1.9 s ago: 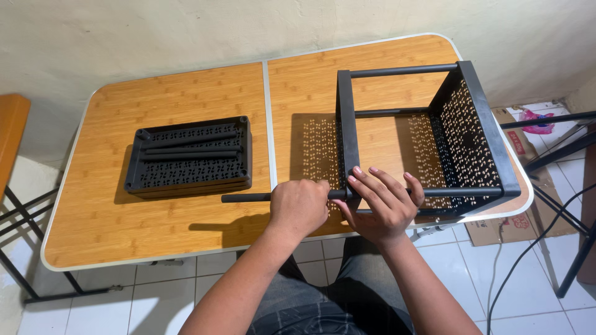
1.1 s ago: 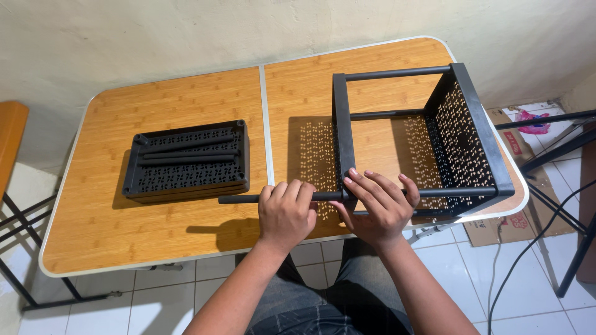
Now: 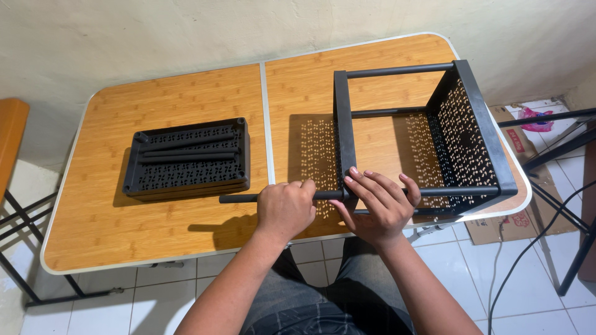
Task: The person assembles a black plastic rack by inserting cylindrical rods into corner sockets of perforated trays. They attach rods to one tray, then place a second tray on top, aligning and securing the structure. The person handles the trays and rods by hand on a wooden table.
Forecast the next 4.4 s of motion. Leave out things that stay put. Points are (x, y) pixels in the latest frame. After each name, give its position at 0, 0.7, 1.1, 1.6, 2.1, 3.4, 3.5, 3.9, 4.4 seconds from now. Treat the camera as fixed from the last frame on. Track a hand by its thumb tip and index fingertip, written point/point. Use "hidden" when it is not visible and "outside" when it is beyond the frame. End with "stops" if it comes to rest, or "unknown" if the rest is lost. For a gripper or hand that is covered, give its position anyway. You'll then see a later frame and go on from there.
left hand: (302, 195)/(302, 202) (314, 199)/(313, 187) (315, 200)/(311, 191) (313, 198)/(309, 194) (317, 204)/(316, 183) (305, 207)/(307, 192) (305, 203)/(305, 197) (304, 202)/(305, 203) (316, 203)/(314, 193)

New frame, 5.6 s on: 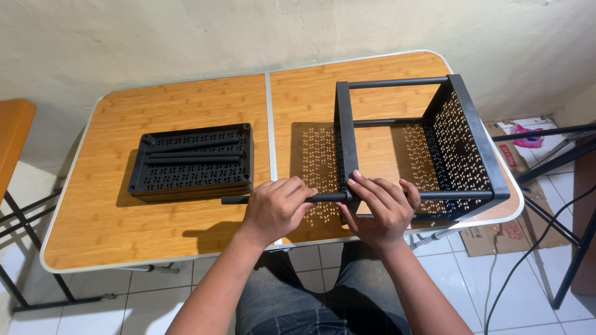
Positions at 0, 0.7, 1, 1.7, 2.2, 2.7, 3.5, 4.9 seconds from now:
left hand: (311, 203)/(314, 193) (317, 199)/(311, 196) (315, 209)/(312, 191) (313, 200)/(307, 195) (299, 197)/(299, 188) (298, 197)/(297, 195) (294, 199)/(291, 194) (293, 202)/(285, 197)

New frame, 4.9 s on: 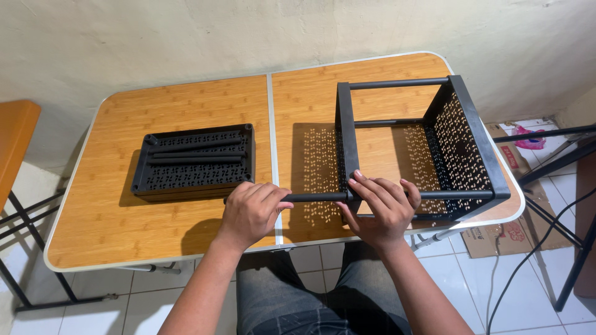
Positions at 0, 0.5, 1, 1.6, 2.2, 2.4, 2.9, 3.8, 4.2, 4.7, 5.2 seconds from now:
black plastic rod: (285, 198) (285, 198) (285, 200) (266, 196) (176, 192) (174, 183) (184, 173) (187, 154) (194, 160) stops
left hand: (295, 202)/(286, 196) (282, 197)/(277, 196) (283, 201)/(275, 196) (250, 198)/(252, 188) (168, 198)/(171, 189) (166, 187)/(169, 179) (173, 176)/(182, 170) (172, 173)/(180, 169) (185, 166)/(176, 146) (346, 174)/(348, 151) (372, 194)/(368, 187)
right hand: (341, 199)/(351, 182) (341, 198)/(351, 182) (345, 200)/(351, 181) (329, 193)/(321, 181) (236, 193)/(232, 184) (227, 181)/(224, 174) (226, 172)/(225, 166) (226, 184)/(225, 153) (256, 205)/(253, 182) (370, 174)/(381, 153) (365, 192)/(399, 199)

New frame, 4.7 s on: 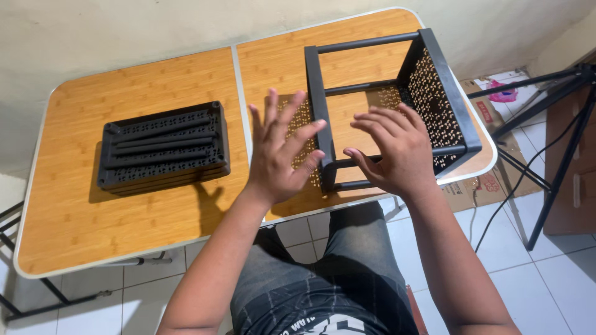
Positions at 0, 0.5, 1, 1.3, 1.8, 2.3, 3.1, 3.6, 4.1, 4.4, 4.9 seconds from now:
black two-tier perforated rack: (377, 114) (381, 111) (380, 111) (378, 112) (379, 113) (380, 111) (363, 116) (364, 119) (361, 116) (360, 116) (337, 112)
left hand: (323, 151)/(322, 126) (352, 169)/(347, 162) (348, 164)/(344, 159) (348, 165)/(343, 158) (348, 169)/(342, 160) (347, 167)/(343, 157) (333, 178)/(322, 158) (335, 178)/(322, 160) (327, 172)/(301, 150) (319, 175)/(298, 170) (333, 171)/(321, 157)
right hand: (347, 148)/(357, 124) (344, 168)/(379, 171) (341, 176)/(378, 172) (341, 175)/(377, 171) (341, 177)/(376, 171) (342, 174)/(380, 170) (324, 187)/(333, 174) (326, 190)/(330, 173) (319, 184)/(321, 168) (315, 175)/(318, 158) (335, 160)/(344, 139)

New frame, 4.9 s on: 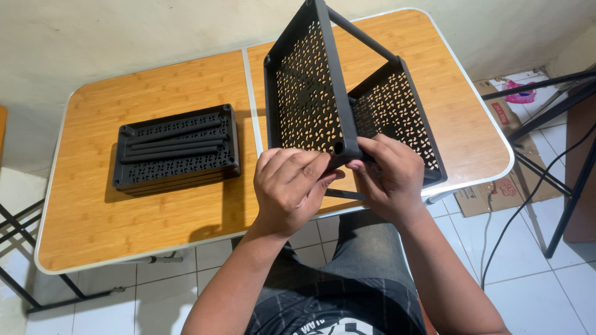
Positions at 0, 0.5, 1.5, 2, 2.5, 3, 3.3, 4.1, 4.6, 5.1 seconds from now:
black two-tier perforated rack: (346, 112) (356, 117) (364, 107) (352, 109) (354, 124) (349, 126) (346, 127) (354, 126) (360, 123) (362, 120)
left hand: (341, 171)/(329, 156) (352, 171)/(333, 154) (387, 168)/(412, 152) (435, 163)/(442, 137) (455, 151)/(456, 133) (454, 148)/(447, 137) (457, 151)/(439, 143) (451, 148)/(447, 143) (454, 155)/(454, 143) (451, 152)/(452, 142)
right hand: (343, 159)/(352, 139) (403, 157)/(403, 150) (464, 113)/(471, 111) (456, 148)/(424, 140) (472, 160)/(450, 140) (469, 158)/(437, 152) (462, 157)/(438, 150) (444, 154)/(428, 144) (448, 157)/(434, 141) (453, 155)/(441, 147)

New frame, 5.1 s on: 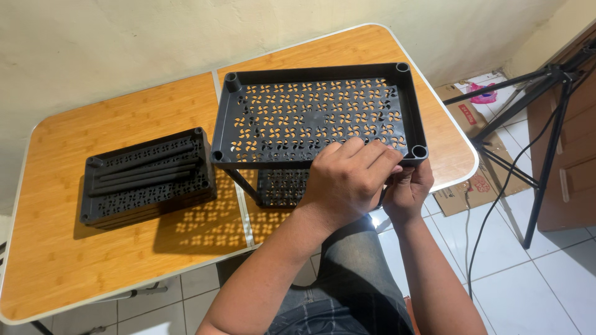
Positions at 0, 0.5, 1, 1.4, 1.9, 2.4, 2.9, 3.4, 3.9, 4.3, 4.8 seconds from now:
black two-tier perforated rack: (315, 139) (316, 139) (317, 140) (321, 141) (321, 142) (324, 136) (326, 136) (328, 136) (328, 128) (331, 131) (338, 128)
left hand: (396, 166)/(396, 156) (399, 164)/(397, 158) (400, 164)/(398, 158) (346, 162)/(351, 146) (270, 167)/(245, 140) (268, 180)/(252, 157) (274, 183)/(265, 165) (295, 194)/(285, 180) (321, 192)/(324, 170) (327, 193)/(328, 172) (317, 185)/(323, 165)
right hand: (407, 164)/(397, 156) (409, 164)/(396, 155) (409, 165)/(394, 159) (414, 159)/(397, 159) (416, 152)/(404, 133) (424, 121)/(415, 115) (427, 113)/(430, 105) (329, 193)/(339, 174) (325, 201)/(308, 209) (326, 203)/(303, 186) (355, 196)/(327, 183)

